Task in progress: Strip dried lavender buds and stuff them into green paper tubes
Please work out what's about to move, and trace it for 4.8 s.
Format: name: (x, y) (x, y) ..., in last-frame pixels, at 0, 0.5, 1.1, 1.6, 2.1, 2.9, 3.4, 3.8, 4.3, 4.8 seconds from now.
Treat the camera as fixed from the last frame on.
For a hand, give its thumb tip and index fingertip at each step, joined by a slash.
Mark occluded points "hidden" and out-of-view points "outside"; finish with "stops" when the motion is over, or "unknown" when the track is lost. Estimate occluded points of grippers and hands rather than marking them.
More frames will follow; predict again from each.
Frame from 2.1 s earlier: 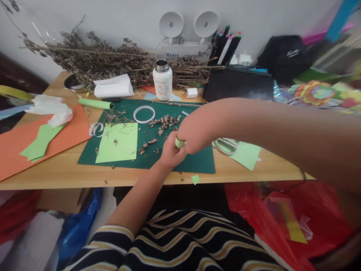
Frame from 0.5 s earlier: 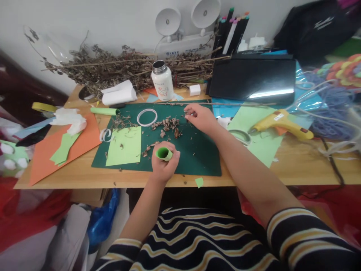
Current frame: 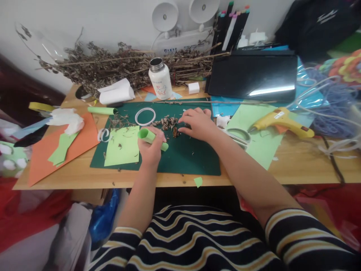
green paper tube: (152, 139) (165, 140) (153, 140) (152, 141) (161, 144) (171, 143) (174, 150) (173, 150) (158, 144) (160, 144)
small dried lavender sprig: (176, 132) (178, 132) (178, 131) (172, 129) (167, 131) (178, 121) (170, 149) (173, 132) (177, 137) (172, 138)
left hand: (162, 132)/(157, 135) (171, 138)/(171, 133) (163, 135)/(163, 137) (164, 136)/(159, 133) (173, 144)/(161, 131) (184, 149)/(175, 139) (186, 151)/(179, 146) (186, 151)/(180, 147) (172, 145)/(166, 135) (173, 139)/(166, 140)
right hand: (179, 130)/(179, 124) (175, 136)/(174, 135) (175, 134)/(173, 137) (181, 124)/(174, 128) (170, 147)/(165, 140) (179, 127)/(180, 125) (175, 141)/(169, 148) (183, 146)/(168, 147) (181, 132)/(193, 144) (177, 137)/(175, 133)

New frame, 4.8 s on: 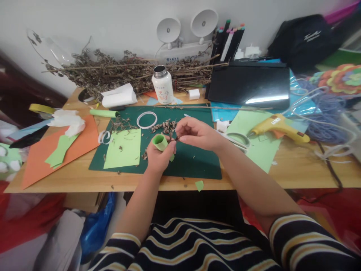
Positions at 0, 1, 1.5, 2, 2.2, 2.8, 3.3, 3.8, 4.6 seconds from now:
green paper tube: (162, 145) (166, 145) (162, 145) (159, 146) (160, 145) (164, 146) (167, 148) (166, 145) (170, 152)
left hand: (176, 140)/(169, 142) (179, 142)/(175, 137) (174, 140)/(173, 142) (168, 138)/(164, 140) (169, 139)/(166, 139) (174, 144)/(171, 135) (173, 145)/(178, 131) (175, 147)/(173, 128) (183, 154)/(182, 138)
right hand: (180, 139)/(178, 135) (178, 136)/(180, 138) (179, 132)/(183, 137) (180, 126)/(183, 128) (182, 124)/(184, 126) (175, 142)/(173, 133) (176, 135)/(174, 135) (185, 123)/(185, 128) (179, 160)/(171, 154)

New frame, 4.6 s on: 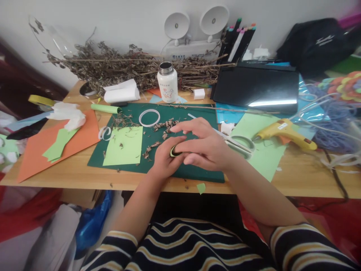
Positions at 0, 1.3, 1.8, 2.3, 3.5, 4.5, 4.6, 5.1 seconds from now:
green paper tube: (174, 152) (179, 155) (178, 157) (177, 154) (162, 140) (174, 146) stops
left hand: (187, 156)/(187, 138) (191, 158)/(191, 150) (192, 158)/(188, 160) (192, 158)/(191, 151) (173, 139)/(172, 136) (185, 148)/(182, 147) stops
right hand: (185, 162)/(175, 155) (188, 148)/(187, 151) (189, 155)/(185, 156) (193, 151)/(181, 156) (176, 181)/(178, 184) (179, 141)/(172, 138) (179, 138)/(173, 133) (174, 141)/(173, 142)

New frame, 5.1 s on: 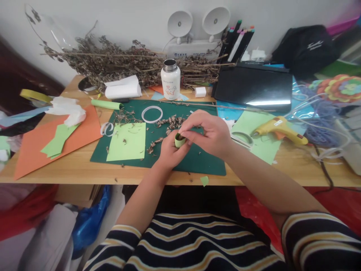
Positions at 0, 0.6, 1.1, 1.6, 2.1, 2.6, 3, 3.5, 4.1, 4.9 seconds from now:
green paper tube: (180, 141) (179, 141) (187, 147) (184, 145) (164, 141) (161, 138) (160, 138) (159, 138) (170, 148) (180, 145)
translucent hot glue stick: hidden hidden (215, 125) (256, 47) (258, 106) (207, 150) stops
left hand: (190, 141)/(185, 142) (191, 141)/(187, 138) (198, 150)/(192, 150) (195, 146)/(189, 150) (154, 119)/(157, 129) (147, 116)/(156, 129) (146, 122)/(154, 128) (143, 124)/(152, 128) (182, 148)/(178, 144) (191, 146)/(186, 145)
right hand: (183, 133)/(182, 134) (187, 136)/(181, 140) (204, 115)/(209, 118) outside/(276, 3) (233, 119)/(237, 125) (191, 156)/(187, 143) (174, 154)/(172, 150) (177, 149)/(176, 150) (180, 130)/(181, 131) (198, 141)/(183, 142)

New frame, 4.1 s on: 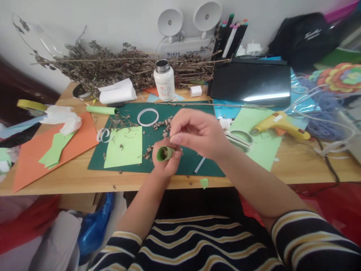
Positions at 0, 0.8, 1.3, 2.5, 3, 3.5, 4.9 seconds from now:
green paper tube: (165, 154) (176, 150) (176, 149) (182, 149) stops
translucent hot glue stick: (205, 156) (205, 156) (205, 156) (306, 110) hidden (162, 127) (179, 122)
left hand: (178, 153)/(174, 148) (187, 150)/(182, 149) (186, 151)/(182, 148) (192, 153)/(187, 153) stops
right hand: (171, 137)/(174, 137) (191, 149)/(176, 149) (224, 131)/(206, 130) (290, 123)/(247, 134) unknown

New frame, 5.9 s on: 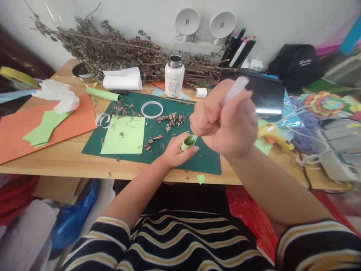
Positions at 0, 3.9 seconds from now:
translucent hot glue stick: (217, 110) (221, 102)

